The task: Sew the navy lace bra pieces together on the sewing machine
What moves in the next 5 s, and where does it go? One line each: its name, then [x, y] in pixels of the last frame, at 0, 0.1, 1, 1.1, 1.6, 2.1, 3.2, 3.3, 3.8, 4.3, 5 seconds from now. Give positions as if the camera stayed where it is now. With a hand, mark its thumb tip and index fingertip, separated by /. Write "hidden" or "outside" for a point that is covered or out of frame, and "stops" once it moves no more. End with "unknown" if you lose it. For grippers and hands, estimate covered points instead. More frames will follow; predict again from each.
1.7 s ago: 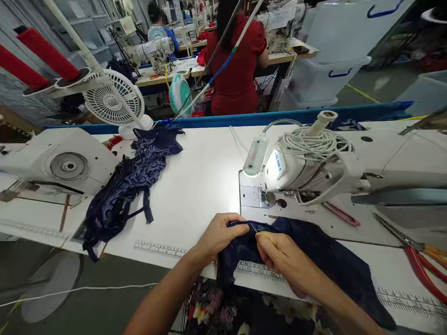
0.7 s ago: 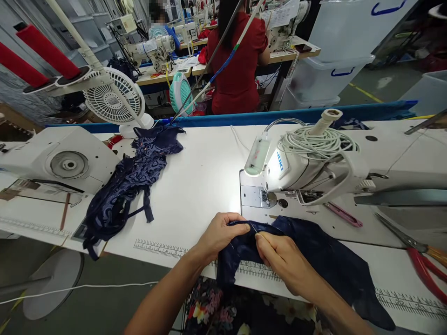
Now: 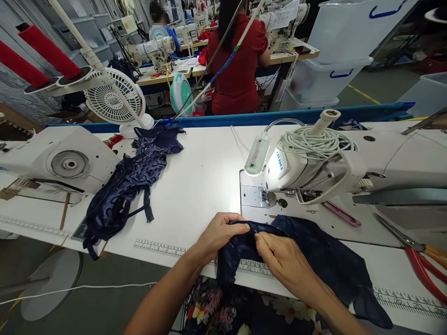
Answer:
navy lace bra: [299, 248] [299, 248] [299, 248] [299, 248] [280, 252] [287, 257] [296, 238] [292, 241] [289, 237] [292, 242] [295, 240]
left hand: [253, 227]/[253, 231] [254, 228]/[252, 231] [256, 231]/[250, 236] [255, 231]/[249, 236] [257, 248]/[259, 230] [243, 239]/[247, 238] [227, 270]/[224, 243] [237, 292]/[231, 253] [267, 291]/[256, 258] [260, 274]/[272, 263] [298, 283]/[307, 266]
right hand: [257, 236]/[274, 256] [258, 236]/[274, 256] [259, 237]/[267, 258] [258, 237]/[270, 257] [292, 241]/[277, 220] [300, 250]/[290, 236] [388, 299]/[360, 265] [350, 294]/[333, 268] [270, 236]/[245, 232] [322, 253]/[299, 242] [344, 265]/[325, 255]

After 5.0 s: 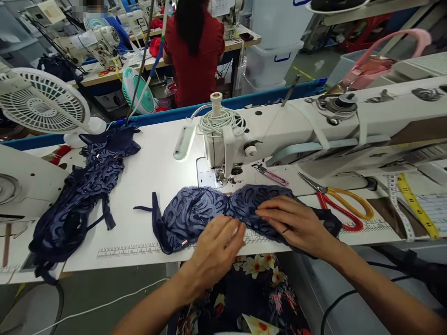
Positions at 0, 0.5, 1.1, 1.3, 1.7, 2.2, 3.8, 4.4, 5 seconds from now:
navy lace bra: [236, 208] [238, 205] [236, 209] [228, 210] [227, 209] [223, 208] [230, 211] [227, 212] [219, 216]
left hand: [240, 241]/[245, 226] [255, 247]/[257, 234] [241, 235]/[246, 225] [221, 216]/[226, 212] [235, 224]/[230, 206] [229, 224]/[224, 211] [237, 241]/[232, 218] [237, 248]/[232, 221] [240, 279]/[241, 262]
right hand: [269, 217]/[255, 214] [271, 212]/[250, 210] [254, 208]/[242, 205] [241, 209]/[231, 204] [240, 205]/[229, 203] [240, 204]/[226, 203] [224, 190]/[225, 192] [236, 200]/[235, 191] unknown

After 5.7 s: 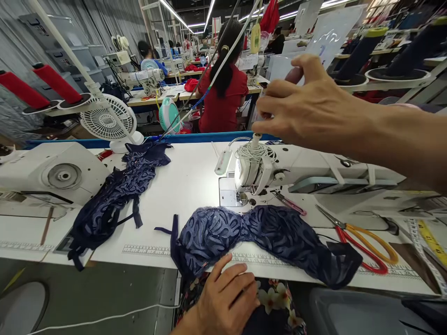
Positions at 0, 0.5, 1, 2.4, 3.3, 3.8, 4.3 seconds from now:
awl with pink handle: [292, 78] [316, 47] [281, 99] stops
left hand: [256, 296]/[258, 287] [261, 292]/[259, 282] [237, 262]/[245, 251] [243, 240]/[241, 226] [260, 264]/[251, 235] [255, 265]/[252, 239] [240, 214]/[241, 212]
right hand: [262, 117]/[265, 126] [276, 97]/[277, 117] [275, 208]/[254, 206] [255, 225]/[242, 222] [240, 214]/[244, 215] [249, 211]/[248, 213] [266, 228]/[267, 230]

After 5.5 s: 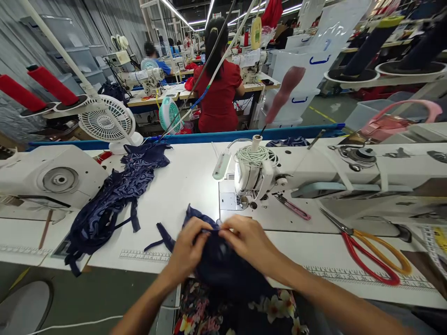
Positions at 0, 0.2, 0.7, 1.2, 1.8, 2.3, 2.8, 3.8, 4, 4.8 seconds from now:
navy lace bra: [220, 256] [172, 210] [197, 203] [202, 200] [202, 203] [204, 198] [205, 197] [207, 192] [208, 193] [207, 189]
left hand: [203, 227]/[210, 228] [167, 194]/[173, 190] [228, 223]/[228, 226] [240, 238]/[236, 214] [243, 236]/[235, 215] [243, 229]/[240, 211] [241, 227]/[238, 213] [234, 210]/[238, 212] [233, 213]/[240, 215] [224, 208]/[237, 208]
right hand: [221, 229]/[221, 235] [183, 190]/[179, 189] [240, 205]/[236, 201] [250, 221]/[241, 219] [252, 223]/[240, 219] [254, 218]/[244, 216] [254, 218]/[244, 212] [255, 215]/[243, 210] [255, 215]/[243, 211] [253, 215]/[241, 206]

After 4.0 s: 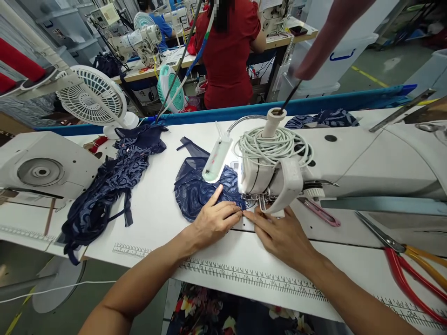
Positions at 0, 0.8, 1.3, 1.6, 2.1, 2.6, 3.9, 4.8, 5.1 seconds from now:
navy lace bra: [204, 188] [203, 182] [203, 178] [204, 175] [191, 184] [180, 204] [181, 219] [286, 307] [251, 254]
pink thread snips: [321, 212] [321, 212] [321, 212] [321, 212] [321, 212] [284, 233] [300, 218] [311, 224] [311, 224]
left hand: [233, 214]/[242, 216] [223, 206]/[240, 206] [222, 206]/[239, 205] [225, 200]/[238, 199] [221, 215]/[228, 204] [203, 221]/[206, 227] [203, 249]/[209, 249] [194, 248]/[200, 231] [243, 266]/[247, 244]
right hand: [261, 218]/[247, 211] [259, 216]/[245, 204] [263, 216]/[250, 211] [262, 216]/[251, 214] [281, 208]/[275, 204] [286, 233]/[282, 234] [301, 222]/[305, 225] [280, 296]/[265, 271] [266, 264]/[250, 246]

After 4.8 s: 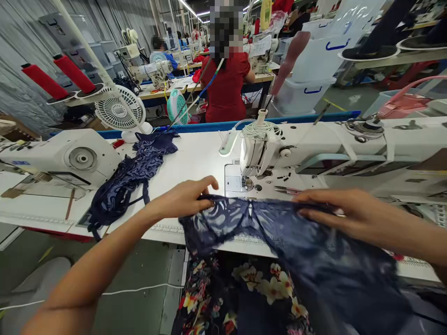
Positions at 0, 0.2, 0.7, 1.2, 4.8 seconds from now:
navy lace bra: [279, 233] [253, 219] [259, 222] [258, 221] hidden
left hand: [215, 202]/[218, 192] [248, 227]/[250, 211] [269, 263]/[260, 225] [265, 262]/[260, 226] [215, 156]/[220, 152]
right hand: [276, 235]/[265, 224] [265, 226]/[252, 216] [245, 201]/[252, 204] [243, 199]/[252, 201] unknown

